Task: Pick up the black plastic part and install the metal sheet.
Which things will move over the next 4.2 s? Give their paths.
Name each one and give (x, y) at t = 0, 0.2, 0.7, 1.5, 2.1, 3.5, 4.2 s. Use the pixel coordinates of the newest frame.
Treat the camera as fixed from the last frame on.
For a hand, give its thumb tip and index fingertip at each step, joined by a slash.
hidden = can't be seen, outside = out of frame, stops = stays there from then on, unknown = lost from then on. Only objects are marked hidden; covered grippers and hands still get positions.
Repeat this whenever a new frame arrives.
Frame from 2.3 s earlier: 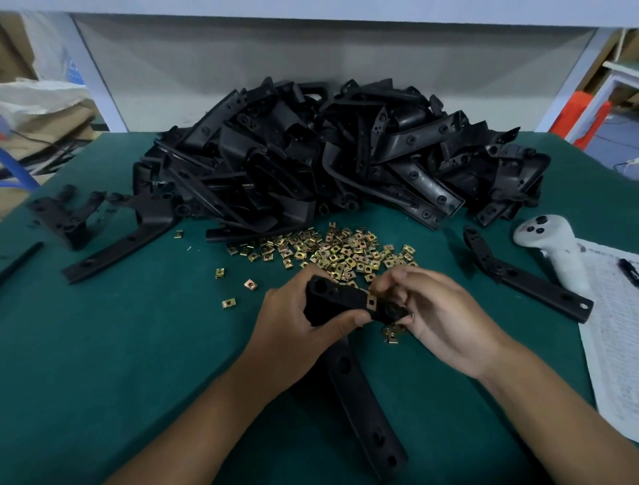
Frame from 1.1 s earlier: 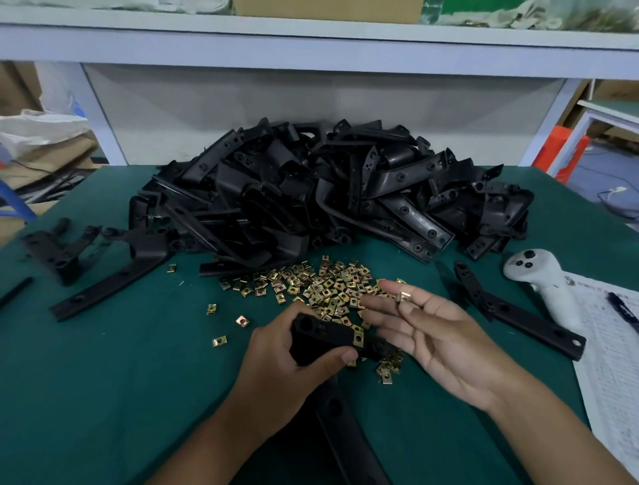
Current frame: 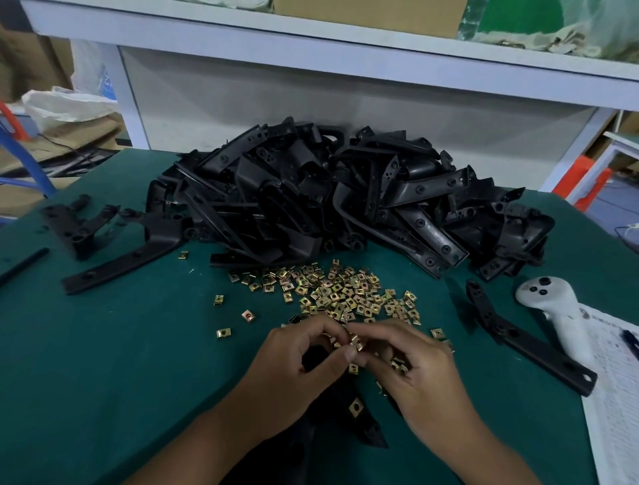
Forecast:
left hand: (357, 348)/(352, 347) (355, 348)/(355, 347) (347, 346)/(348, 346) (352, 347)/(356, 328) (349, 341)/(342, 330) (349, 345)/(354, 341) (350, 348)/(355, 346)
right hand: (354, 357)/(348, 326) (352, 362)/(355, 337) (353, 361)/(353, 334) (363, 347)/(359, 333) (354, 354)/(349, 331) (354, 354)/(353, 334) (359, 349)/(357, 355)

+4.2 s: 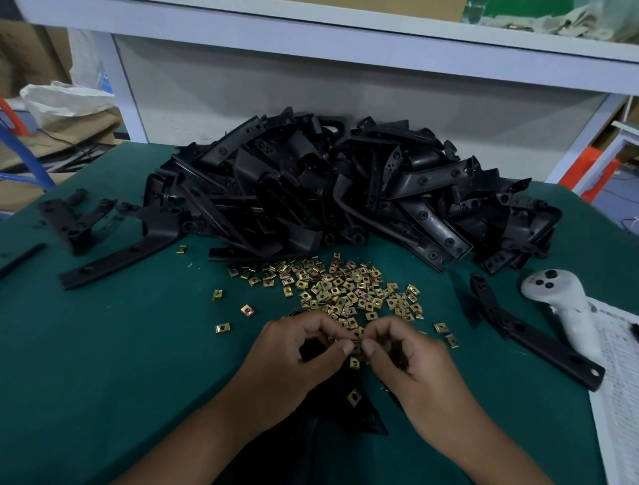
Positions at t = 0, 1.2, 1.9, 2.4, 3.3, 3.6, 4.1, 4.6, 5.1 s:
black plastic bracket: (319, 404) (319, 397) (362, 395) (364, 401) (358, 403) (360, 401) (364, 407) (347, 379) (378, 392)
small brass metal clip: (358, 343) (393, 323) (376, 330) (372, 337) (370, 339) (370, 339) (373, 355) (348, 327) (365, 336)
left hand: (351, 343)/(356, 341) (345, 329)/(345, 335) (365, 364)/(370, 329) (372, 381)/(361, 344) (369, 373)/(368, 334) (365, 369)/(366, 333) (367, 370)/(371, 339) (347, 340)/(346, 320) (361, 356)/(368, 319)
right hand: (360, 344)/(358, 350) (396, 320)/(391, 326) (383, 330)/(378, 319) (378, 340)/(375, 337) (375, 340)/(373, 340) (379, 339)/(377, 342) (388, 326)/(386, 354) (386, 367)/(378, 322) (418, 380)/(420, 340)

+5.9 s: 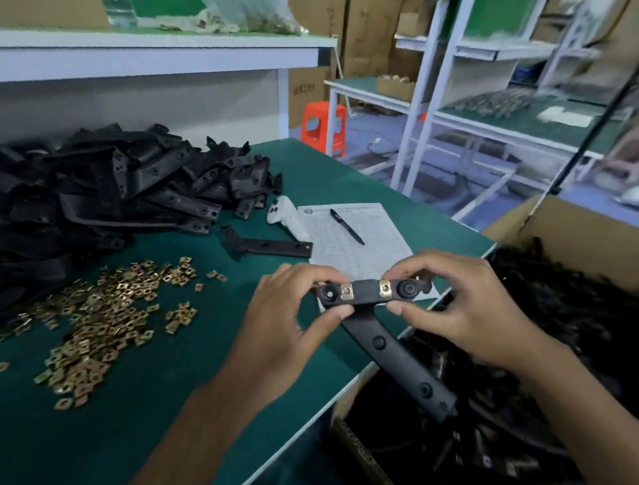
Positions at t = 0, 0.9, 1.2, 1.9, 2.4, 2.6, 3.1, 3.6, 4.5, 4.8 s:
black plastic bracket: (366, 325) (464, 350) hidden hidden hidden hidden hidden hidden hidden hidden
black plastic bracket: outside outside outside outside outside outside (78, 314) (135, 308) (96, 348) (100, 350)
small brass metal clip: hidden hidden hidden hidden hidden (164, 260) (172, 261) (160, 255) (131, 274) (128, 284)
left hand: (346, 308)/(348, 282) (425, 353)/(412, 310) (249, 307)/(245, 291) outside outside outside outside/(11, 313) (156, 351)/(104, 287) (117, 321)/(112, 310) (115, 318)/(118, 312)
right hand: (389, 305)/(388, 282) (480, 376)/(473, 344) unknown

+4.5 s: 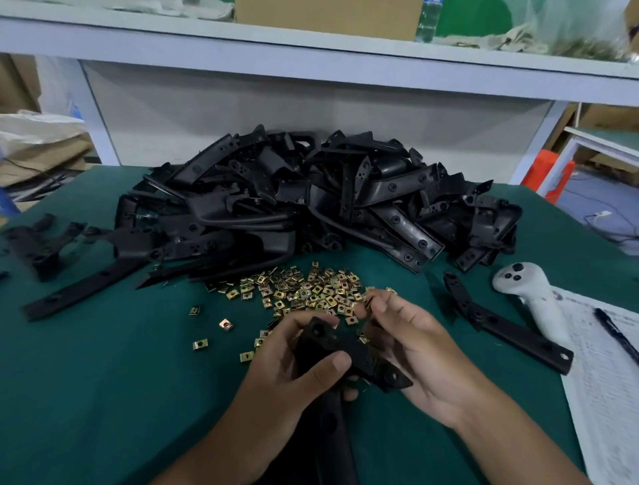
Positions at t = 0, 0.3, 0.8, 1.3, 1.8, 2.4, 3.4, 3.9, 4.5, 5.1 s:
black plastic bracket: (324, 385) (329, 391) (331, 400) (325, 397) (313, 379) (307, 387) (306, 389) (306, 389) (309, 393) (298, 388)
small brass metal clip: (367, 302) (363, 313) (351, 329) (349, 333) (325, 324) (315, 334) (315, 333) (316, 335) (317, 340) (313, 334)
small brass metal clip: hidden hidden hidden hidden hidden (363, 319) (349, 332) (352, 336) (354, 339) (350, 347)
left hand: (350, 361)/(338, 334) (349, 355)/(344, 341) (351, 358)/(352, 345) (349, 358)/(340, 324) (333, 331)/(332, 322) (349, 370)/(324, 323) (353, 368)/(326, 331) (356, 364)/(326, 330) (355, 369)/(328, 336) (352, 360)/(325, 330)
right hand: (366, 297)/(358, 305) (364, 303)/(358, 312) (354, 327)/(355, 326) (348, 330)/(354, 336) (371, 344)/(355, 313) (368, 321)/(356, 294) (349, 343)/(354, 316) (355, 331)/(360, 316) (354, 343)/(364, 325) (355, 342)/(363, 336)

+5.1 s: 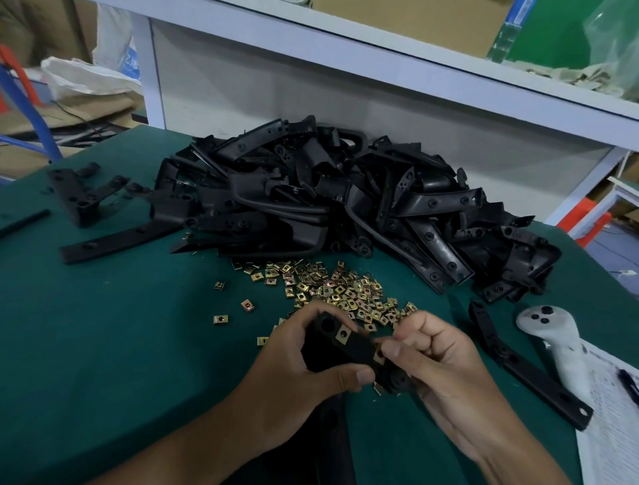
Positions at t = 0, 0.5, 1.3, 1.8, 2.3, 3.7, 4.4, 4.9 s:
black plastic bracket: (327, 385) (320, 360) (323, 367) (337, 368) outside hidden hidden hidden
black plastic bracket: (234, 224) (234, 224) (234, 224) (234, 224) (234, 224) (234, 224) (226, 225) (228, 197)
small brass metal clip: (342, 334) (319, 307) (328, 317) (339, 318) outside hidden hidden hidden
small brass metal clip: (379, 355) (355, 321) (364, 331) (378, 332) outside hidden hidden hidden
left hand: (379, 369)/(354, 332) (352, 337)/(330, 312) (363, 353)/(336, 319) (359, 344)/(353, 317) outside (336, 326)/(335, 331) (213, 244)/(202, 229) (190, 216)/(221, 227)
right hand: (390, 352)/(392, 347) (360, 383)/(366, 357) (396, 327)/(391, 325) (409, 335)/(377, 321) outside outside (390, 333)/(375, 339) (397, 326)/(383, 316)

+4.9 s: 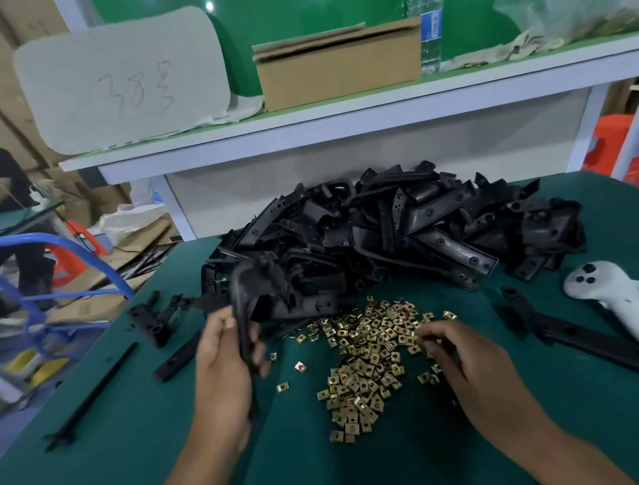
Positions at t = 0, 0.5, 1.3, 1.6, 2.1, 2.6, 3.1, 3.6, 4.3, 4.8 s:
black plastic bracket: (250, 290) (425, 397) (405, 424) (403, 427) (413, 423) (407, 417) (407, 419) (407, 420) (398, 408) (399, 401)
small brass metal clip: (417, 337) (438, 326) (432, 327) (422, 338) (419, 339) (425, 361) (426, 358) (425, 360) (420, 363) (410, 354)
left hand: (228, 316)/(252, 315) (453, 401)/(460, 397) (431, 395)/(433, 394) (433, 398)/(432, 388) (425, 394)/(436, 383) (422, 391)/(429, 381) (418, 389)/(426, 380) (418, 389)/(426, 384) (407, 377)/(418, 360) (398, 376)/(410, 358)
right hand: (427, 344)/(413, 339) (448, 327)/(425, 310) (433, 329)/(428, 311) (430, 332)/(421, 329) (426, 342)/(415, 336) (424, 353)/(412, 355) (423, 350)/(415, 352) (422, 350)/(414, 353) (436, 337)/(409, 351) (431, 373)/(426, 363)

